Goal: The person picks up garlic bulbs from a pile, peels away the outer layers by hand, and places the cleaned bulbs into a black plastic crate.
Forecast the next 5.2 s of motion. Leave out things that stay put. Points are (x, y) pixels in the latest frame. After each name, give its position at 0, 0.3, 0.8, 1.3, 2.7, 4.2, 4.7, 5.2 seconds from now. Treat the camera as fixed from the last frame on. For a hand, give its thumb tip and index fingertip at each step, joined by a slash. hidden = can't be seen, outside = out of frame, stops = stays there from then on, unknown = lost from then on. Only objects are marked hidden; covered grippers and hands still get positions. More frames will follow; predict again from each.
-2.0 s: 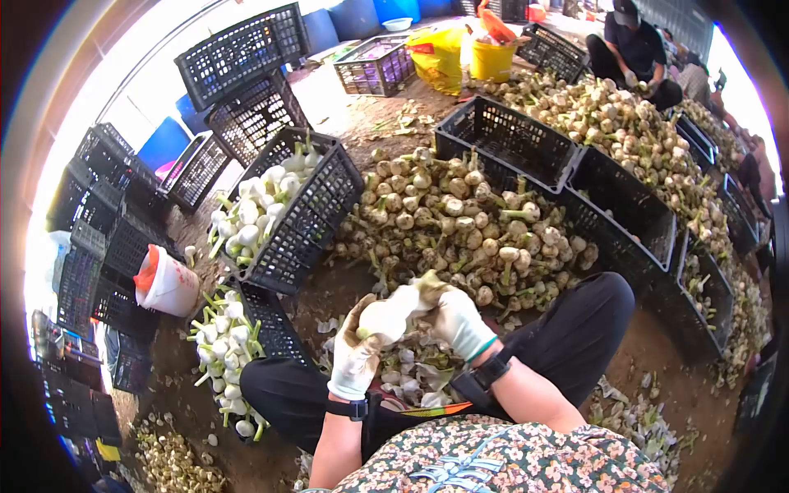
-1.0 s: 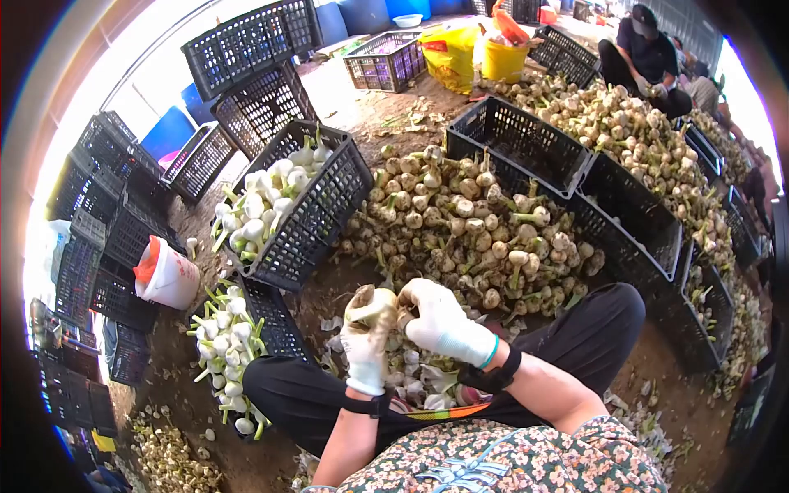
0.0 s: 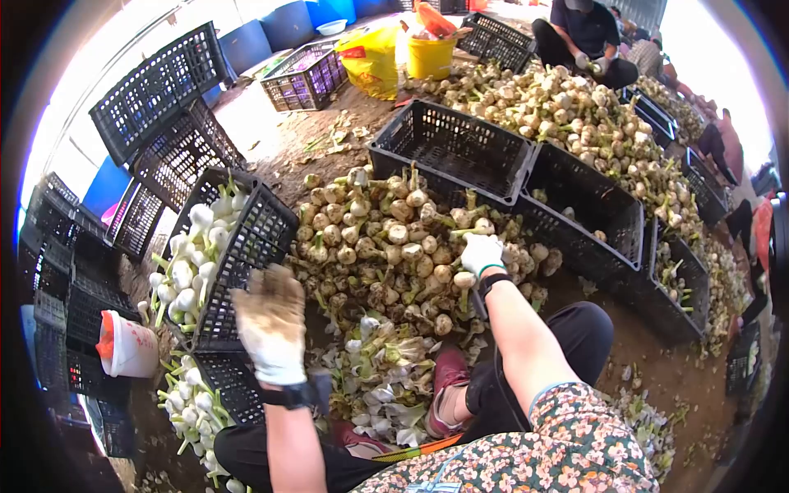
garlic bulb with green stem: hidden hidden hidden (392, 273) (334, 393) (323, 392) (309, 373) hidden
left hand: (235, 289)/(257, 275) (329, 332)/(340, 323) (350, 344)/(349, 331) (349, 335)/(351, 323) (330, 401)/(320, 369) (320, 396)/(303, 382) (280, 380)/(286, 356) (230, 300)/(234, 279)
right hand: (469, 249)/(466, 245) (470, 252)/(469, 239) (460, 258)/(466, 251) (400, 286)/(389, 258) (360, 381)/(350, 369) (347, 392)/(345, 381) (394, 374)/(396, 369) (462, 256)/(470, 252)

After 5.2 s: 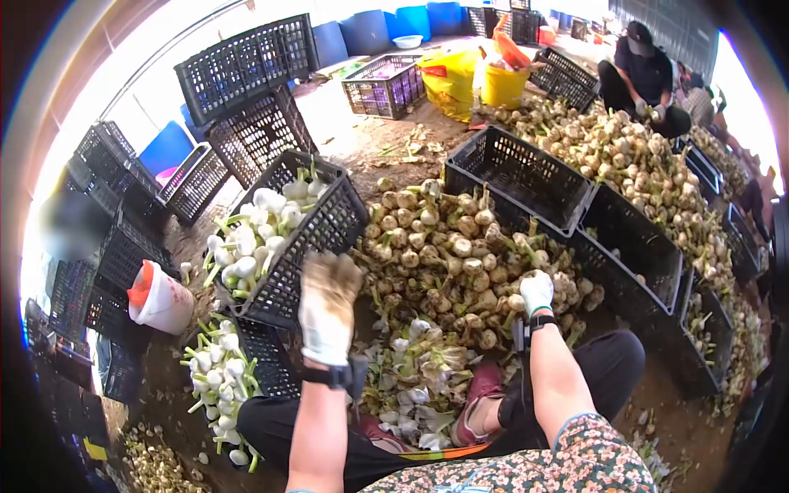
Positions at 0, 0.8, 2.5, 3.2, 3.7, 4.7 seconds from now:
garlic bulb with green stem: hidden (400, 358) (374, 383) (377, 389) (384, 372) (297, 196)
left hand: (315, 268)/(320, 250) (415, 369)/(388, 336) (377, 398)/(366, 354) (391, 400)/(378, 361) (372, 370)/(369, 354) (308, 256)/(325, 248)
right hand: (518, 276)/(525, 274) (415, 353)/(408, 335) (444, 338)/(438, 326) (402, 386)/(400, 377) (420, 355)/(421, 348) (481, 299)/(488, 291)

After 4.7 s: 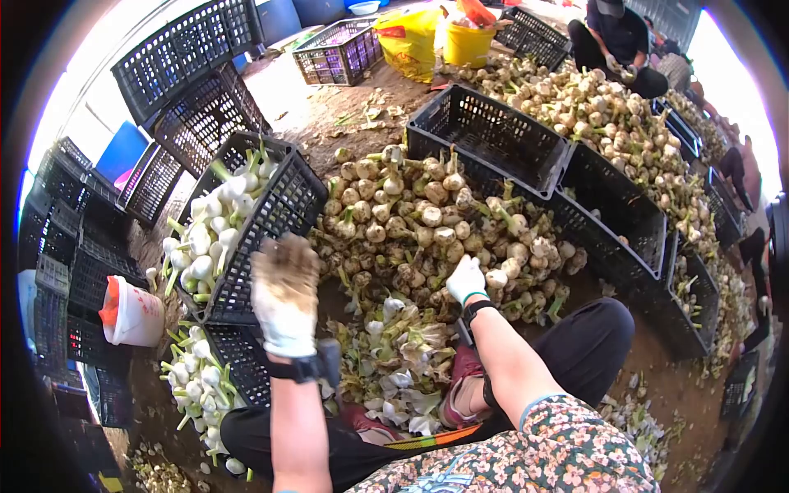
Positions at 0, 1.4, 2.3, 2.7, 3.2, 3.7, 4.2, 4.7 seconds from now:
garlic bulb with short stem: hidden (359, 369) (371, 378) (346, 390) (347, 366) (327, 337) hidden hidden
left hand: (256, 253)/(273, 241) (385, 380)/(343, 344) (378, 404)/(353, 361) (372, 405)/(326, 351) (355, 381)/(323, 349) (290, 337)/(307, 317) (279, 240)/(303, 233) (410, 292)/(416, 281)
right hand: (457, 271)/(463, 262) (387, 371)/(371, 352) (413, 336)/(403, 333) (374, 384)/(362, 363) (377, 373)/(371, 364) (423, 344)/(421, 340) (515, 255)/(522, 242) (474, 273)/(474, 254)

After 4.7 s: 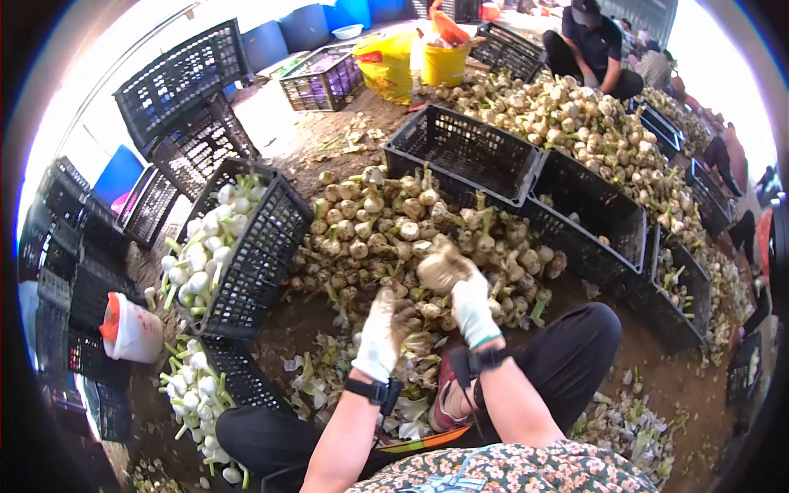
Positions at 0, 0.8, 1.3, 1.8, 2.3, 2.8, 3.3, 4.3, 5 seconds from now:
large garlic bulb with long green stem: (438, 271) (354, 334) (314, 377) (332, 381) (337, 378) (319, 394) (328, 402) (315, 388) (316, 375)
left hand: (384, 296)/(391, 287) (374, 356)/(333, 319) (347, 391)/(289, 355) (313, 391)/(320, 362) (331, 381)/(318, 360) (322, 413)/(305, 365) (355, 418)/(310, 363) (293, 389)/(287, 365) (291, 383)/(296, 347)
right hand: (445, 278)/(445, 261) (368, 322)/(363, 304) (333, 371)/(321, 353) (367, 366)/(356, 352) (372, 364)/(352, 354) (390, 359)/(385, 348) (349, 389)/(348, 380) (359, 361)/(359, 351) (349, 356)/(340, 339)

